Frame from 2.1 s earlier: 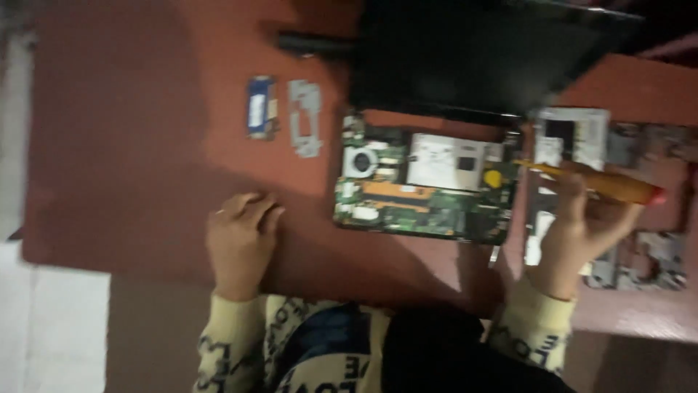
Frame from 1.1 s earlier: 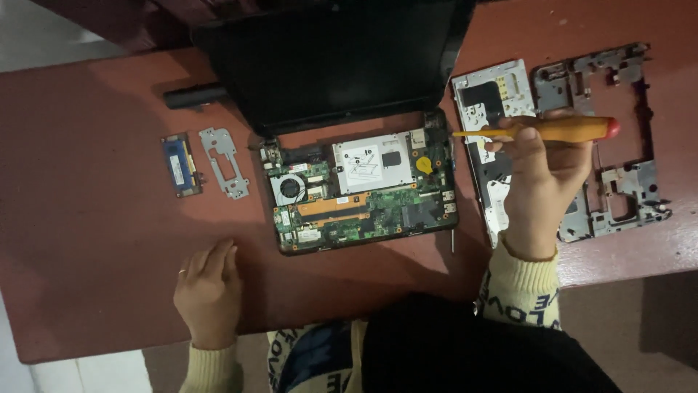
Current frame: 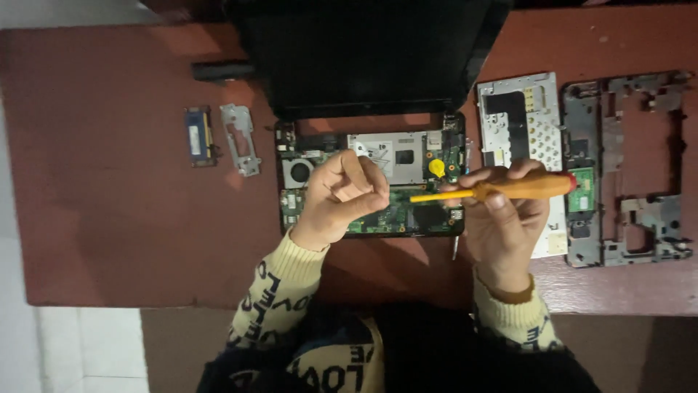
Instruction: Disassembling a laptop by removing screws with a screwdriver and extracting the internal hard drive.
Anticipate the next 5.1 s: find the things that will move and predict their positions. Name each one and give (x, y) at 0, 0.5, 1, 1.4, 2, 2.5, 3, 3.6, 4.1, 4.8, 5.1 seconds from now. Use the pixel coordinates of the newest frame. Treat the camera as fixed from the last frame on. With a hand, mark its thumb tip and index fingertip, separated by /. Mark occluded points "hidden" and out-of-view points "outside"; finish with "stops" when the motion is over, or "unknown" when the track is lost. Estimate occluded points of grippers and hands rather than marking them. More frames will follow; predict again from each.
yellow screwdriver with red cap: (499, 190) (492, 216) (479, 225) (474, 230) (524, 199) (472, 194) (452, 191) (446, 191) (447, 204) (452, 207) (459, 206)
tiny screw: hidden (383, 201) (378, 191) (377, 185) hidden hidden hidden hidden hidden hidden hidden
left hand: (382, 205)/(359, 190) (376, 204)/(350, 191) (370, 192)/(357, 167) (370, 186)/(357, 170) (418, 204)/(408, 165) (406, 199)/(403, 180) (401, 196)/(400, 178) (426, 215)/(423, 166) (437, 206)/(461, 193) (443, 217)/(464, 196) (453, 218)/(460, 193)
right hand: (490, 196)/(512, 174) (479, 221)/(513, 201) (465, 233)/(506, 215) (455, 235)/(497, 226) (504, 190)/(607, 204) (462, 194)/(512, 183) (443, 192)/(476, 180) (459, 194)/(468, 181) (476, 214)/(453, 201) (472, 217)/(463, 209) (451, 172)/(513, 216)

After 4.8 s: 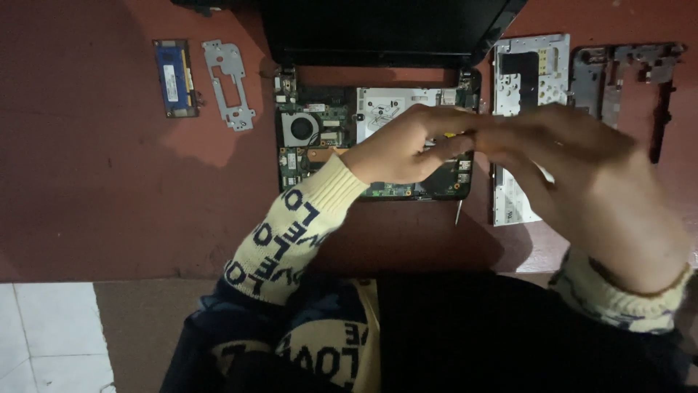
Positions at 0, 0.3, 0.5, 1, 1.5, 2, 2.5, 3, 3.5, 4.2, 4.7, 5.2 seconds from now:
yellow screwdriver with red cap: (478, 141) (482, 142) (482, 142) (482, 142) (473, 142) (486, 137) (479, 150) (489, 158) (448, 138) (412, 125) (358, 134) (381, 116)
left hand: (461, 157)/(492, 129) (474, 157)/(486, 127) (460, 136)/(489, 117) (461, 146)/(479, 131) (428, 152)/(461, 111) (352, 171)/(353, 140) (353, 171)/(357, 144) (353, 169)/(356, 143) (351, 173)/(358, 139) (353, 176)/(357, 138) (338, 149)/(345, 109) (378, 130)/(388, 116)
right hand: (503, 150)/(496, 139) (477, 104)/(538, 152) (491, 151)/(487, 117) (463, 133)/(526, 154) (476, 108)/(522, 151) (485, 134)/(510, 122) (501, 163)/(507, 137) (503, 138)/(521, 155) (484, 119)/(487, 123) (425, 110)/(441, 111) (366, 171)/(363, 145) (377, 155)/(383, 72)

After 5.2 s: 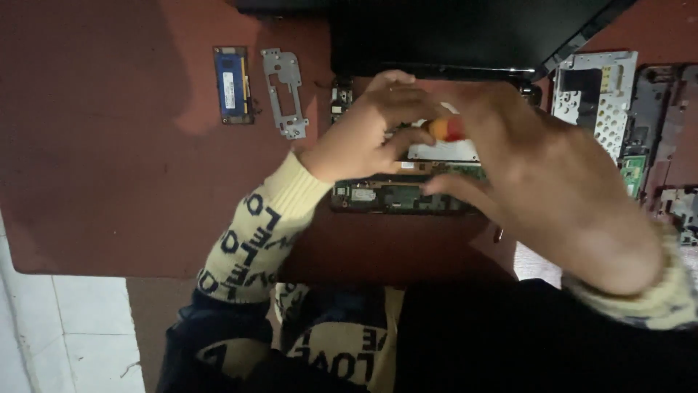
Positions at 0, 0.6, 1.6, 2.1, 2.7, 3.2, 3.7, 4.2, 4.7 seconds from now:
yellow screwdriver with red cap: (437, 130) hidden (437, 131) (478, 119) (540, 202) (547, 184) stops
gray laptop palmrest frame: (667, 158) (667, 158) (667, 158) (667, 158) (667, 158) (686, 167) (696, 168) (651, 183) (460, 145)
left hand: (429, 143)/(442, 130) (430, 149)/(460, 124) (431, 135)/(436, 132) (423, 141)/(441, 101) (440, 154)/(442, 114) (423, 149)/(431, 112) (420, 149)/(428, 112) (393, 143)/(392, 108) (280, 170)/(273, 146)
right hand: (430, 169)/(449, 86) (473, 150)/(439, 113) (476, 145)/(443, 105) (490, 83)/(524, 107) (579, 157)/(585, 172) (689, 191)/(697, 190) (692, 204)/outside (661, 229)/(667, 217) (469, 187)/(470, 176)

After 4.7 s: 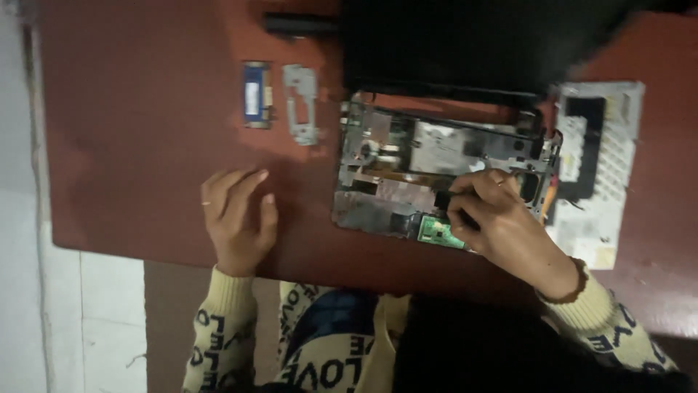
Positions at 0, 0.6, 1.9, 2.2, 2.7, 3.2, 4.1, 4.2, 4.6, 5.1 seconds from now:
gray laptop palmrest frame: (447, 175) (427, 173) (415, 170) stops
small silver metal bracket: (301, 105) (301, 105) (411, 186) (423, 223) (418, 219) stops
left hand: (273, 193)/(268, 172) (298, 177)/(255, 88) (430, 230)/(384, 148) (403, 237)/(406, 201) (398, 227)/(396, 197) (395, 228)/(394, 199) stops
right hand: (449, 216)/(450, 206) (435, 217)/(433, 207) (441, 221)/(438, 202) (460, 222)/(450, 209) (458, 216)/(461, 208) (453, 216)/(457, 212) stops

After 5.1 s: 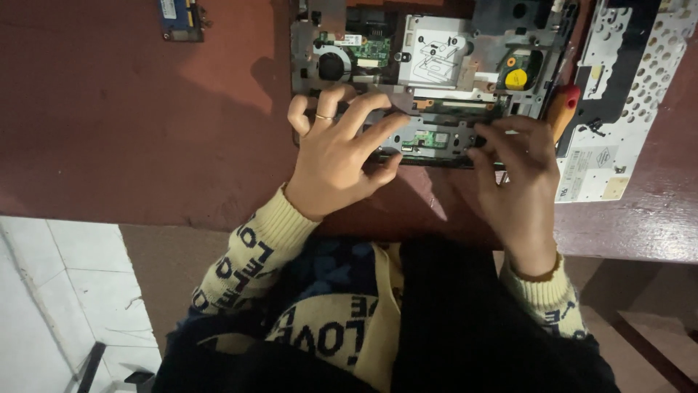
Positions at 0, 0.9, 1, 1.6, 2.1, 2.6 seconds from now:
left hand: (397, 150)/(408, 118) (399, 142)/(407, 110) (399, 139)/(408, 110) (405, 139)/(409, 105) (404, 143)/(408, 109) (414, 143)/(420, 112)
right hand: (472, 146)/(476, 128) (479, 156)/(486, 150) (474, 159)/(483, 150) (466, 165)/(474, 147) stops

